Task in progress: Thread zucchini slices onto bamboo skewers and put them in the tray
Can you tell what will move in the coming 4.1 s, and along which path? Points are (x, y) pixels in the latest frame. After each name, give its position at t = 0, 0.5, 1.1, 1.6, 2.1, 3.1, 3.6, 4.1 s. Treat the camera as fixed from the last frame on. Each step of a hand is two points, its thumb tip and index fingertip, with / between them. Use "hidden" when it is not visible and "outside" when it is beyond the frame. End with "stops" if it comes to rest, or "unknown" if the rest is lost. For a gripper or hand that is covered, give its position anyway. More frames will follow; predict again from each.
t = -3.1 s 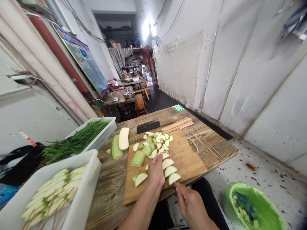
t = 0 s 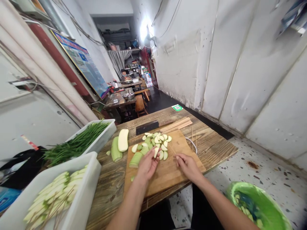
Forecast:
bamboo skewer: (174, 157) (167, 177) (170, 177) (171, 177) (171, 176) (169, 174) stops
half-moon zucchini slice: (156, 152) (159, 154) (158, 157) (159, 158) (162, 158) stops
left hand: (156, 151)/(158, 147) (156, 153)/(157, 150) (156, 154)/(159, 152) (158, 154)/(161, 153) (161, 153)/(164, 153) stops
right hand: (178, 159)/(173, 160) (174, 190)/(167, 186) (180, 196)/(172, 185) (181, 196)/(172, 184) (176, 186)/(170, 180) (172, 183)/(165, 180) stops

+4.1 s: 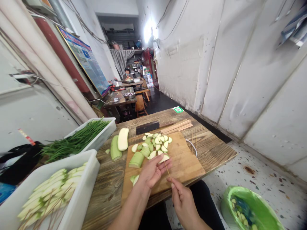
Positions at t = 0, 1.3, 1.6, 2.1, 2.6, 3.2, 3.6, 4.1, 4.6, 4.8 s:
bamboo skewer: (169, 174) (184, 175) (186, 175) (189, 175) (191, 176) (180, 180) (174, 182) stops
half-moon zucchini slice: (165, 158) (182, 171) (185, 172) (188, 171) (189, 171) (180, 179) (175, 184) stops
half-moon zucchini slice: hidden (161, 155) (163, 155) (167, 154) (171, 153) (163, 153) stops
left hand: (163, 155)/(164, 154) (174, 162)/(177, 163) (165, 150)/(162, 148) (168, 152)/(162, 148) (172, 156)/(174, 147) (166, 154)/(165, 149) (162, 154)/(162, 151) stops
right hand: (171, 184)/(164, 179) (183, 178)/(179, 185) (186, 178)/(181, 182) (189, 177)/(184, 181) (191, 177)/(185, 180) (182, 186)/(177, 192) (178, 190)/(172, 197) stops

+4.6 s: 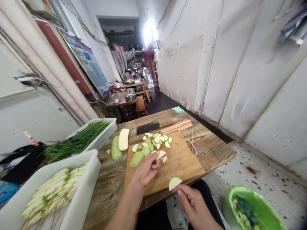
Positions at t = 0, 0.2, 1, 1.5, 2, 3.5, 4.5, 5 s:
bamboo skewer: (173, 179) (173, 179) (172, 177) (173, 176) (173, 176) (173, 176) (189, 167) (189, 171)
half-moon zucchini slice: (175, 183) (175, 182) (174, 181) (174, 179) (174, 179) (173, 176) (189, 167) (188, 169)
half-moon zucchini slice: (161, 155) (161, 154) (162, 155) (164, 155) (166, 156) (169, 161) (187, 160) (186, 162)
left hand: (160, 153)/(161, 153) (160, 153)/(162, 152) (163, 151)/(163, 153) (165, 152)/(165, 154) (167, 153)/(168, 155) (167, 157)/(168, 156) (170, 143)/(164, 145) (173, 151)/(173, 148)
right hand: (177, 190)/(173, 197) (178, 190)/(173, 197) (176, 188)/(171, 194) (176, 185)/(170, 191) (175, 185)/(169, 192) (174, 184)/(171, 194) (190, 173)/(185, 176) (189, 177)/(184, 182)

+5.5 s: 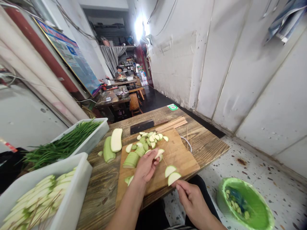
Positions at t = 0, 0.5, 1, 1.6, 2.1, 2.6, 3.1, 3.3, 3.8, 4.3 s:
bamboo skewer: (173, 176) (172, 175) (171, 174) (171, 174) (171, 172) (170, 171) (171, 170) (171, 170) (174, 170) (176, 167)
half-moon zucchini slice: (174, 178) (173, 178) (173, 178) (173, 178) (172, 176) (172, 175) (172, 173) (172, 173) (173, 170) (173, 160)
half-moon zucchini slice: (170, 171) (170, 171) (169, 170) (169, 170) (169, 168) (169, 168) (169, 166) (169, 165) (170, 163) (172, 153)
half-moon zucchini slice: (160, 153) (160, 153) (160, 152) (161, 151) (162, 151) (162, 150) (163, 151) (164, 151) (169, 155) (170, 147)
left hand: (159, 150)/(161, 149) (160, 149)/(161, 149) (161, 149)/(161, 149) (162, 148)/(161, 147) (162, 148)/(163, 149) (163, 148)/(163, 148) (164, 148)/(163, 149) (164, 149)/(164, 150) (170, 152)/(171, 154) (168, 150)/(169, 150)
right hand: (176, 185)/(173, 194) (175, 185)/(175, 197) (175, 184)/(173, 196) (175, 184)/(174, 195) (174, 182)/(173, 193) (174, 182)/(173, 192) (174, 180)/(172, 190) (174, 181)/(172, 190) (175, 177)/(171, 185) (178, 175)/(175, 183)

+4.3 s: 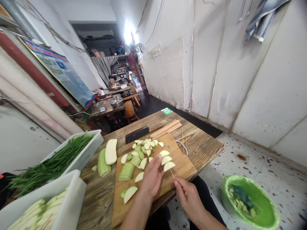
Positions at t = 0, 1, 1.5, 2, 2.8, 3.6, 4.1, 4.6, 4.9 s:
bamboo skewer: (172, 174) (174, 171) (171, 177) (171, 176) (185, 166) (179, 172) (170, 180) stops
half-moon zucchini slice: (169, 166) (175, 174) (172, 179) (173, 179) (185, 167) (181, 176) (173, 186) stops
half-moon zucchini slice: (166, 160) (168, 158) (166, 162) (169, 171) (182, 161) (177, 169) (169, 178) stops
half-moon zucchini slice: (165, 153) (165, 152) (160, 156) (162, 156) (180, 155) (173, 162) (164, 171) stops
small zucchini slice: hidden hidden hidden hidden hidden (159, 145) (153, 154) stops
left hand: (162, 156)/(164, 156) (167, 159)/(171, 159) (168, 158)/(171, 160) (160, 151)/(164, 150) (156, 146)/(162, 139) (161, 146)/(161, 145) (152, 153)/(155, 152) stops
right hand: (175, 181)/(172, 190) (177, 181)/(176, 191) (175, 185)/(172, 196) (175, 185)/(178, 198) (187, 172)/(186, 181) (183, 182)/(181, 191) (175, 193)/(173, 202) stops

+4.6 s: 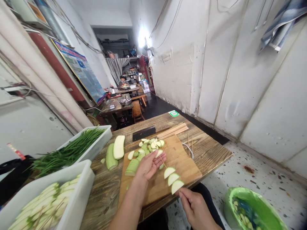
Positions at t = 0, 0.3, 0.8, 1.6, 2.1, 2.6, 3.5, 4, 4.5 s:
half-moon zucchini slice: (177, 187) (177, 187) (177, 187) (176, 185) (177, 183) (177, 182) (174, 177) (173, 179) (172, 181)
half-moon zucchini slice: (173, 179) (173, 179) (173, 179) (173, 177) (174, 175) (173, 175) (172, 170) (170, 172) (170, 173)
half-moon zucchini slice: (169, 172) (169, 172) (169, 172) (169, 170) (171, 169) (170, 169) (170, 164) stops
small zucchini slice: (159, 153) (159, 153) (160, 153) (163, 153) (164, 153) (164, 154) (167, 157) stops
left hand: (159, 151)/(160, 151) (158, 151)/(160, 151) (159, 152)/(161, 152) (162, 152)/(163, 152) (164, 152)/(166, 153) (163, 153)/(165, 152) (170, 157)/(172, 160) stops
right hand: (179, 192)/(177, 203) (179, 193)/(177, 203) (178, 192)/(177, 204) (178, 192)/(178, 204) (179, 190)/(177, 200) (178, 189)/(175, 198) (176, 183)/(176, 195) (173, 184)/(172, 196) unknown

